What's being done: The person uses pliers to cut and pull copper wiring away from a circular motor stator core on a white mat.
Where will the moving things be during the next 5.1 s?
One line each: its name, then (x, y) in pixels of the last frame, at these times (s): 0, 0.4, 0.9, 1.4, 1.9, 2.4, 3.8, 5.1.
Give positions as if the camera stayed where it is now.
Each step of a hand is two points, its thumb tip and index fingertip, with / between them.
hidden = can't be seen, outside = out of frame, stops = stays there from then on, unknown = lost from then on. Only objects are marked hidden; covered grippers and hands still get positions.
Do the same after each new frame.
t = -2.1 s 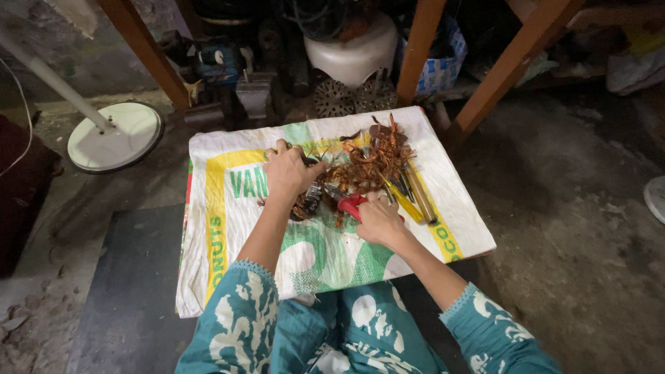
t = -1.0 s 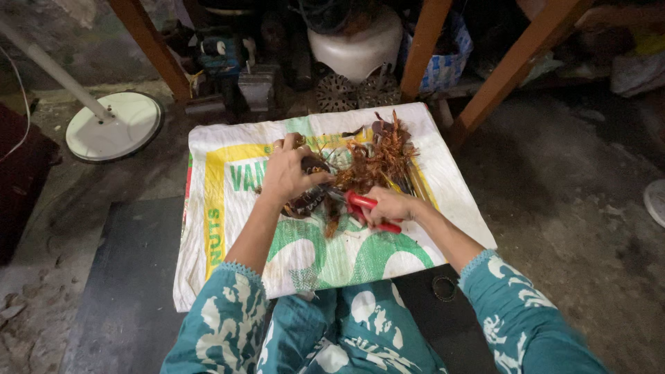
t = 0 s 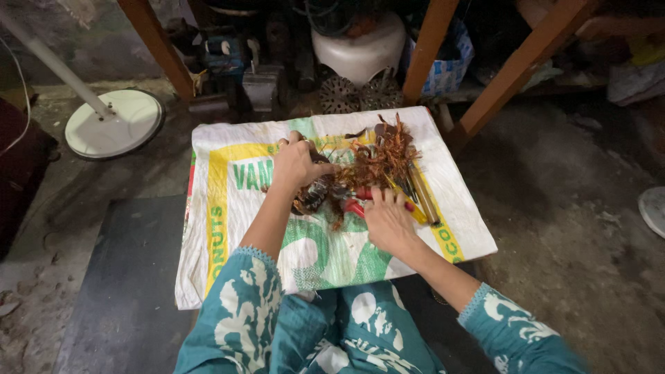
red-handled cutting pliers: (363, 199) (364, 188) (356, 186) (363, 181) (363, 189) stops
left hand: (336, 171)/(314, 152) (334, 167)/(314, 150) (335, 166)/(312, 151) (333, 180)/(317, 152) (332, 186)/(326, 159) (337, 179)/(325, 159) (338, 173)/(320, 158) (335, 184)/(327, 156)
right hand: (375, 220)/(374, 211) (370, 205)/(372, 188) (359, 201)/(361, 182) (379, 189)/(385, 184) (389, 198)/(381, 192) (387, 199)/(380, 190) (353, 206)/(361, 190) (382, 202)/(376, 189)

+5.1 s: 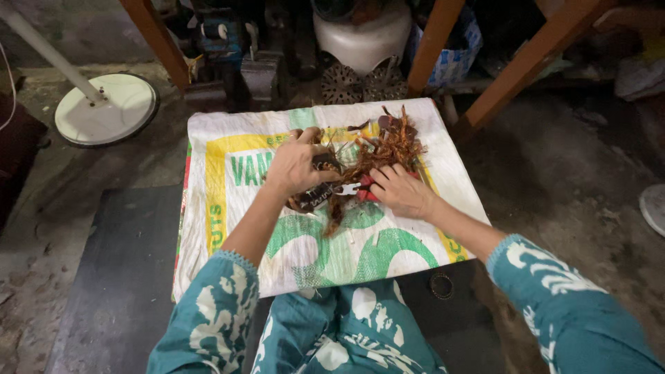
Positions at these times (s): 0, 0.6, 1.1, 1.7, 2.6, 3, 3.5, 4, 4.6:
left hand: (336, 180)/(328, 151) (339, 172)/(322, 155) (335, 170)/(320, 155) (334, 186)/(330, 158) (344, 173)/(325, 157) (347, 169)/(329, 154) (337, 184)/(329, 155) (333, 180)/(324, 156) (343, 173)/(327, 155)
right hand: (385, 199)/(378, 186) (367, 205)/(369, 188) (357, 202)/(364, 193) (391, 196)/(386, 190) (378, 209)/(379, 189) (363, 203)/(369, 196) (388, 200)/(384, 194) (381, 207)/(380, 198) (375, 211)/(377, 194)

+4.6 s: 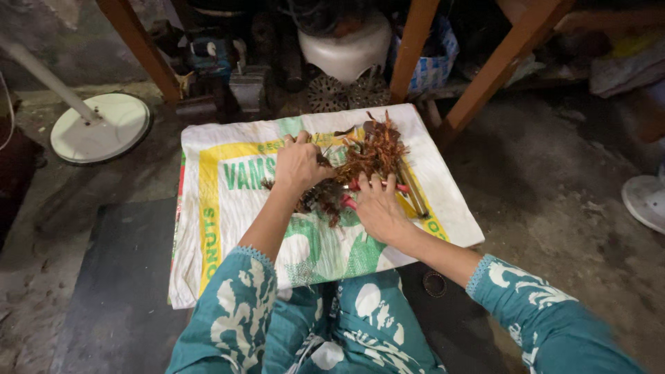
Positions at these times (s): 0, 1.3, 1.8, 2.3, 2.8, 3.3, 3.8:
red-handled cutting pliers: (359, 193) (392, 207) (386, 193) (363, 196) (357, 194) (359, 192) (351, 208)
right hand: (365, 210)/(366, 194) (405, 220)/(402, 215) (388, 213)/(392, 204) (375, 221)/(375, 204) (358, 210)/(360, 196) (360, 205)/(358, 201) (364, 226)/(366, 219)

